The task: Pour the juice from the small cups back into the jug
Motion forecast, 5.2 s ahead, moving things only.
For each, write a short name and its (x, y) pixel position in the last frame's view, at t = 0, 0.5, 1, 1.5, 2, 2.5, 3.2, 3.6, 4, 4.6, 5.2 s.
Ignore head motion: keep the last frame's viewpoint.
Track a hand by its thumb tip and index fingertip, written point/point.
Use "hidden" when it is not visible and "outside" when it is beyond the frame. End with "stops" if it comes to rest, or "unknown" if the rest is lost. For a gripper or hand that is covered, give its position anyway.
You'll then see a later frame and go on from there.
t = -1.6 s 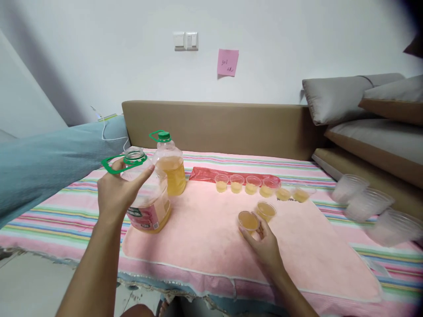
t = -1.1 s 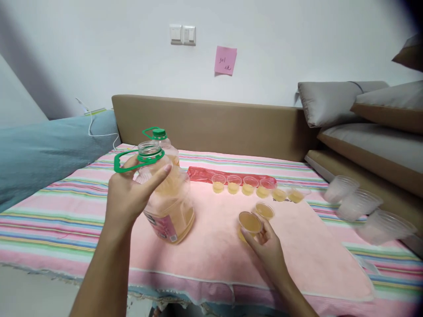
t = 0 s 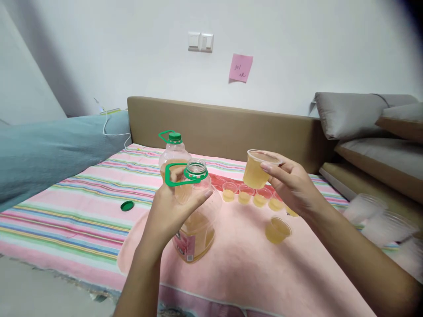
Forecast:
clear plastic cup: (258, 170) (228, 164) (222, 166) (222, 165) (223, 161) (222, 159) (222, 156) (221, 155) (221, 153) (221, 151) (222, 150)
left hand: (208, 187)/(195, 173) (207, 193)/(196, 172) stops
right hand: (259, 163)/(253, 153) (227, 160)/(223, 149) (218, 166)/(216, 152) (216, 168)/(214, 153) (217, 170)/(213, 151) (217, 172)/(211, 151) (218, 175)/(211, 151) (219, 174)/(210, 152) (218, 173)/(208, 152) (219, 171)/(205, 152) (220, 169)/(207, 153)

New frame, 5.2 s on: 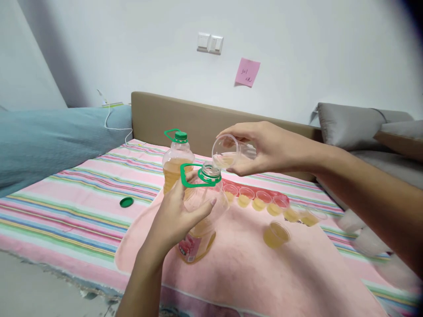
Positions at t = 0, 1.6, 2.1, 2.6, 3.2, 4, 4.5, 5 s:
clear plastic cup: (233, 152) hidden hidden hidden (223, 140) (222, 142) stops
left hand: (215, 196)/(203, 169) (215, 195)/(203, 168) (214, 195)/(196, 163) (220, 177)/(178, 131) (221, 162)/(181, 125) (202, 158)/(169, 128) (205, 229)/(181, 181) (208, 229)/(183, 186)

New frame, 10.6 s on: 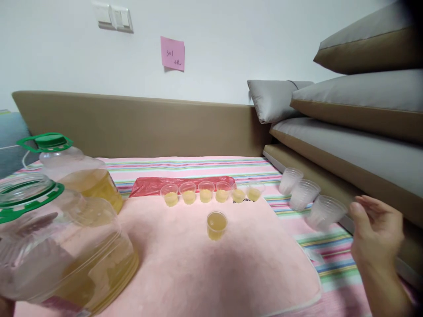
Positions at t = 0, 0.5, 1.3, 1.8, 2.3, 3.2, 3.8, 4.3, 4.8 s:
open juice jug with green handle: hidden hidden (74, 253) (76, 254) (71, 260) (42, 276) (44, 273) stops
clear plastic cup: (216, 225) (216, 225) (218, 228) (218, 224) (177, 188) (82, 187) (80, 188) (71, 185) (62, 180)
right hand: (338, 205)/(355, 201) (215, 242)/(224, 214) (212, 230)/(221, 214) (212, 225)/(219, 206) (161, 185)/(177, 168) (32, 189)/(73, 163) (28, 198)/(70, 165) (10, 202)/(62, 164) (11, 204)/(40, 164)

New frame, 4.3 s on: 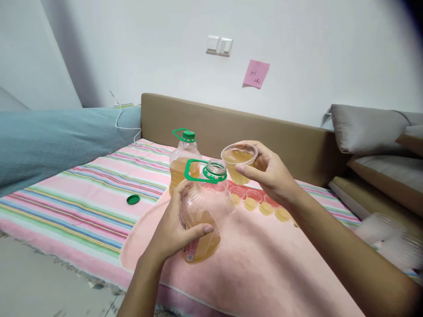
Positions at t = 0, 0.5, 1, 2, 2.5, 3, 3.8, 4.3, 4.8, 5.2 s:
clear plastic cup: (239, 164) (240, 160) (240, 158) (240, 155) stops
right hand: (234, 166)/(236, 149) (232, 167)/(234, 147) (232, 167)/(232, 146) (231, 169)/(232, 147) (231, 169)/(231, 146) (231, 171)/(230, 147) (230, 174)/(229, 148) (231, 174)/(229, 149) stops

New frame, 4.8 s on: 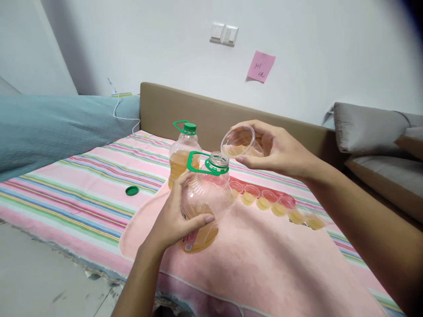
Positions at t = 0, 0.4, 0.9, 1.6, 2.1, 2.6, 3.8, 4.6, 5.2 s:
clear plastic cup: (242, 145) (243, 145) (243, 145) (244, 142) (242, 140) (235, 137) (232, 134) stops
right hand: (234, 165)/(230, 139) (236, 167)/(232, 139) (236, 166)/(231, 138) (239, 165)/(225, 138) (235, 164)/(220, 138) (231, 163)/(212, 136) (236, 159)/(222, 147) (253, 127)/(257, 118) (239, 132)/(256, 118)

